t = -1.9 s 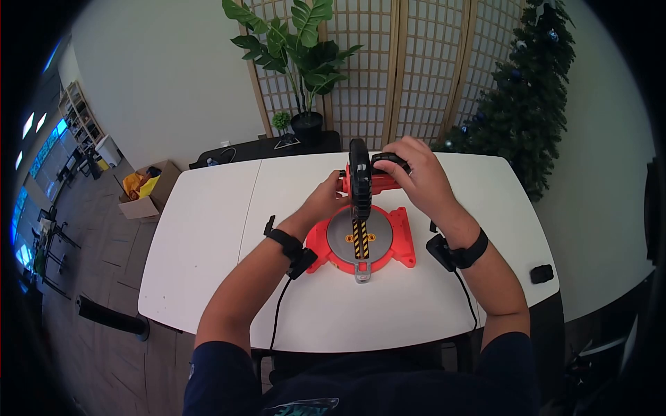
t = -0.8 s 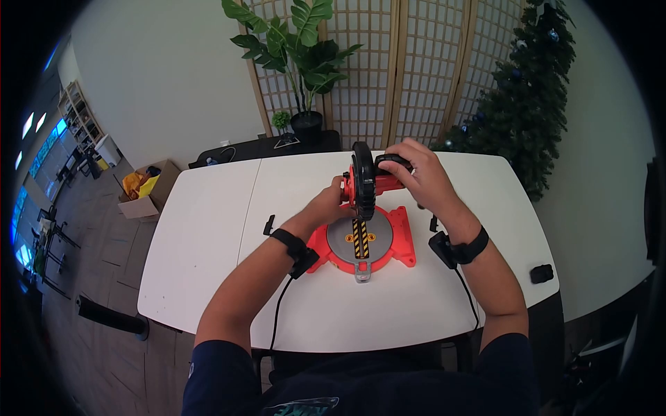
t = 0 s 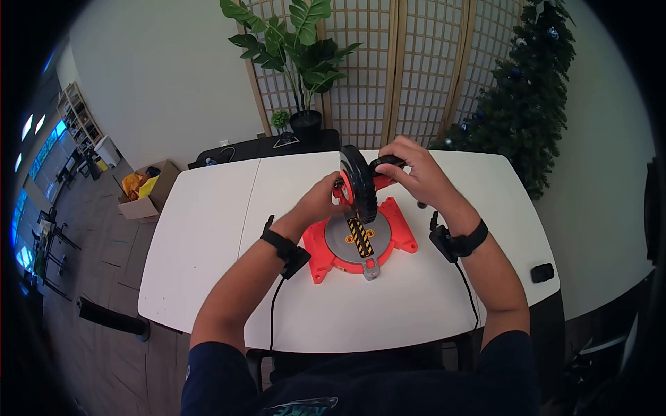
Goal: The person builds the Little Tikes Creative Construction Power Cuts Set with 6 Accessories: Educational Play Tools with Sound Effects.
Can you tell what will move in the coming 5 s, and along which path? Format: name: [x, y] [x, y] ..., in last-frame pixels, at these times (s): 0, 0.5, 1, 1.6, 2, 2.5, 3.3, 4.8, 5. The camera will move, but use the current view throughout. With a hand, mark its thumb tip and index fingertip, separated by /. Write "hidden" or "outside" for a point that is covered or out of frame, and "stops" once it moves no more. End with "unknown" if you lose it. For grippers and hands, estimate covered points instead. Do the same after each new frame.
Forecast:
left hand: [350, 208]/[350, 176] [349, 211]/[349, 184] [347, 208]/[345, 188] [347, 208]/[344, 189] [347, 209]/[342, 190] [343, 229]/[325, 199] [344, 264]/[327, 209] stops
right hand: [377, 166]/[383, 157] [369, 181]/[390, 169] [369, 190]/[394, 183] [370, 195]/[393, 186] [372, 204]/[397, 192] [378, 215]/[400, 206] [384, 255]/[398, 238] [394, 190]/[402, 166] [415, 175]/[412, 162]

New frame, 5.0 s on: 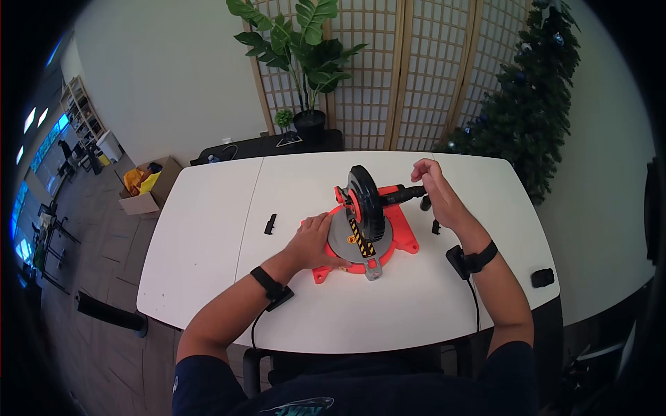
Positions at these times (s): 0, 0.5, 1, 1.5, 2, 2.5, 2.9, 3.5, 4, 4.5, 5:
left hand: [346, 265]/[329, 211] [346, 266]/[329, 212] [328, 277]/[326, 217] [321, 265]/[325, 213] [316, 254]/[327, 205] [338, 255]/[326, 203] unknown
right hand: [421, 177]/[418, 164] [404, 250]/[388, 206] [405, 252]/[384, 207] [400, 250]/[382, 202] [395, 250]/[385, 201] [380, 245]/[384, 203] [379, 245]/[383, 203] [380, 246]/[383, 203] [379, 245]/[384, 203] [388, 240]/[388, 202] [416, 216]/[420, 202]

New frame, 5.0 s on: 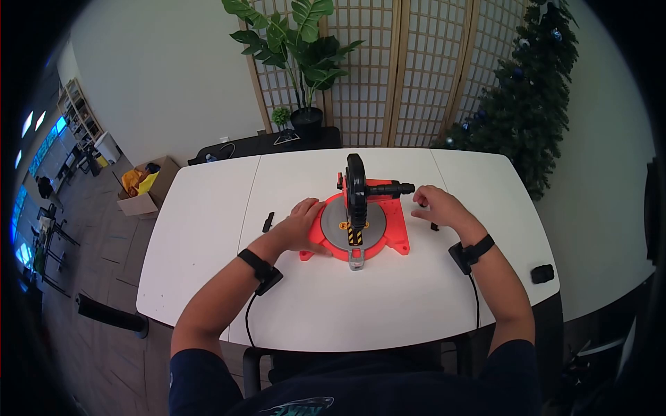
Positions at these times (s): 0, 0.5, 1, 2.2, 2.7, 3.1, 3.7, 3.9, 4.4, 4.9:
flat black plastic fence piece: [434, 226] [429, 222] [426, 219] [396, 207] [384, 210] stops
right hand: [414, 213]/[418, 198] [428, 231]/[427, 214] [426, 225]/[426, 217] [403, 207]/[398, 202] [395, 207]/[391, 198] [391, 208]/[385, 202] [392, 209]/[388, 204] stops

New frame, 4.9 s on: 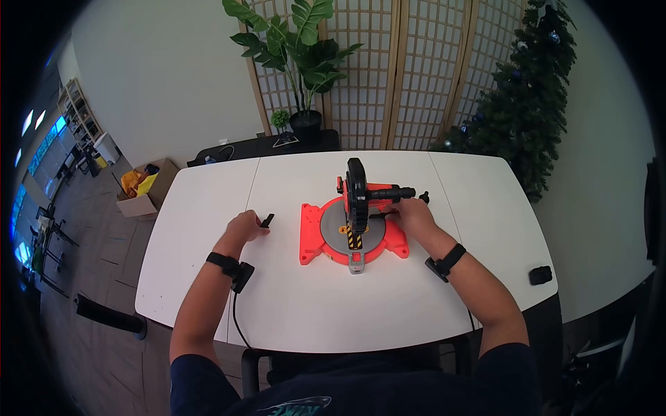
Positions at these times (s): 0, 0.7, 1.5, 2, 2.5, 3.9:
flat black plastic fence piece: [266, 222] [309, 212] [319, 216] [325, 217] stops
left hand: [267, 232]/[256, 224] [300, 214]/[301, 215] [310, 216]/[308, 216] [314, 215]/[313, 211] stops

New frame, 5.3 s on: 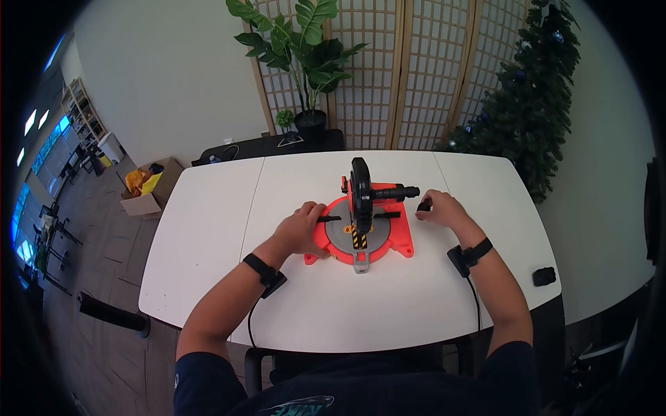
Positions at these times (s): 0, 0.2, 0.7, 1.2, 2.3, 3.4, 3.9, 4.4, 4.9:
black plastic screw knob: [424, 207] [414, 215] [385, 272] [376, 276] [374, 273] stops
right hand: [419, 212]/[427, 201] [410, 222]/[417, 216] [380, 266]/[384, 270] [373, 268]/[374, 275] [371, 267]/[369, 267] [372, 260]/[369, 267] [374, 256]/[372, 266] [372, 260]/[369, 263] [372, 262]/[370, 263]

